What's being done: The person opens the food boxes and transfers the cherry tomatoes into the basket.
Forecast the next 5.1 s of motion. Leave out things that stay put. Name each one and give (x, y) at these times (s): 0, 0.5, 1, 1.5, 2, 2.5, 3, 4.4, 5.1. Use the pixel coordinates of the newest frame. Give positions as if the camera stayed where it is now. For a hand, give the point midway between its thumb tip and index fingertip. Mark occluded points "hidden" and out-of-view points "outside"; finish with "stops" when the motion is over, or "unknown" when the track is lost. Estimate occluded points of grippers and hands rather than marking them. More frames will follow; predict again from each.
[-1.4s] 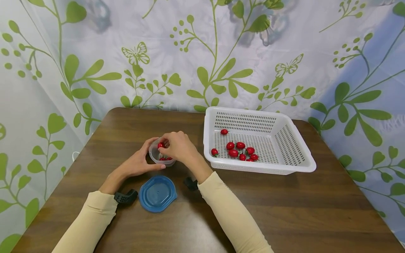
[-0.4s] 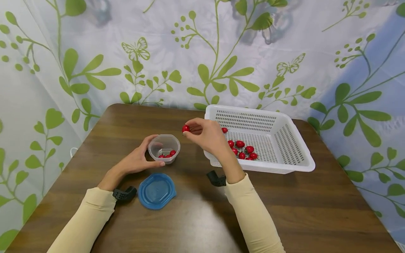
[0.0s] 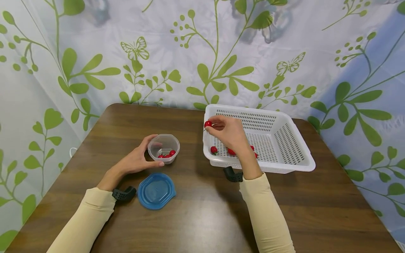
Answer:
red cherry tomato: (208, 124) (224, 127) (229, 133) (218, 144) stops
red cherry tomato: (161, 156) (161, 156) (161, 156) (161, 156) (161, 156) (161, 156) (161, 156) hidden (162, 148)
right hand: (210, 126) (226, 128) (231, 134) (232, 133) (227, 124) (205, 124) (179, 132) (160, 157) (159, 155)

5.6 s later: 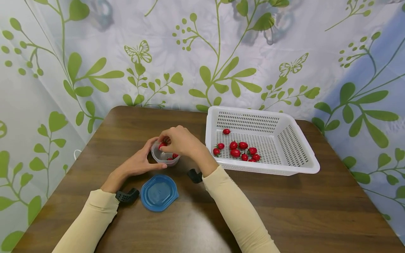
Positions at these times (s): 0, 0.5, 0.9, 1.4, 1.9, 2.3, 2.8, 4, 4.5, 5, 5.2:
red cherry tomato: (162, 145) (170, 139) (183, 135) (207, 131) (225, 133) (238, 138) (236, 152) stops
right hand: (162, 146) (170, 139) (184, 136) (209, 132) (228, 135) (240, 138) (245, 139) (196, 135) (173, 144) (165, 154) (164, 156)

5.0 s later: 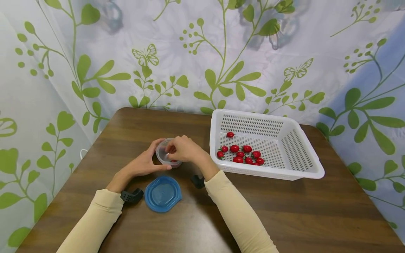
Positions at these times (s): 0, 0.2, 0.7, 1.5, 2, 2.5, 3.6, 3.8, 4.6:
red cherry tomato: hidden hidden hidden (176, 147) (193, 140) (215, 137) (243, 144) (242, 148) hidden
right hand: (169, 155) (169, 157) (169, 158) (175, 140) (195, 134) (222, 133) (248, 139) (248, 139) (222, 136)

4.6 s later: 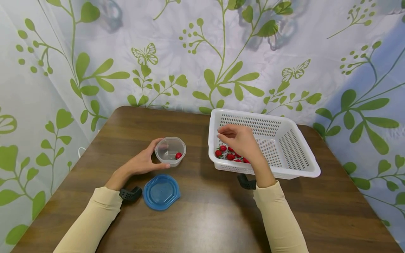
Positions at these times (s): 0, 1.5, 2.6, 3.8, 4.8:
red cherry tomato: (178, 155) hidden hidden (193, 145) (224, 139)
right hand: (221, 135) (174, 158) (173, 160) (194, 141) (228, 135)

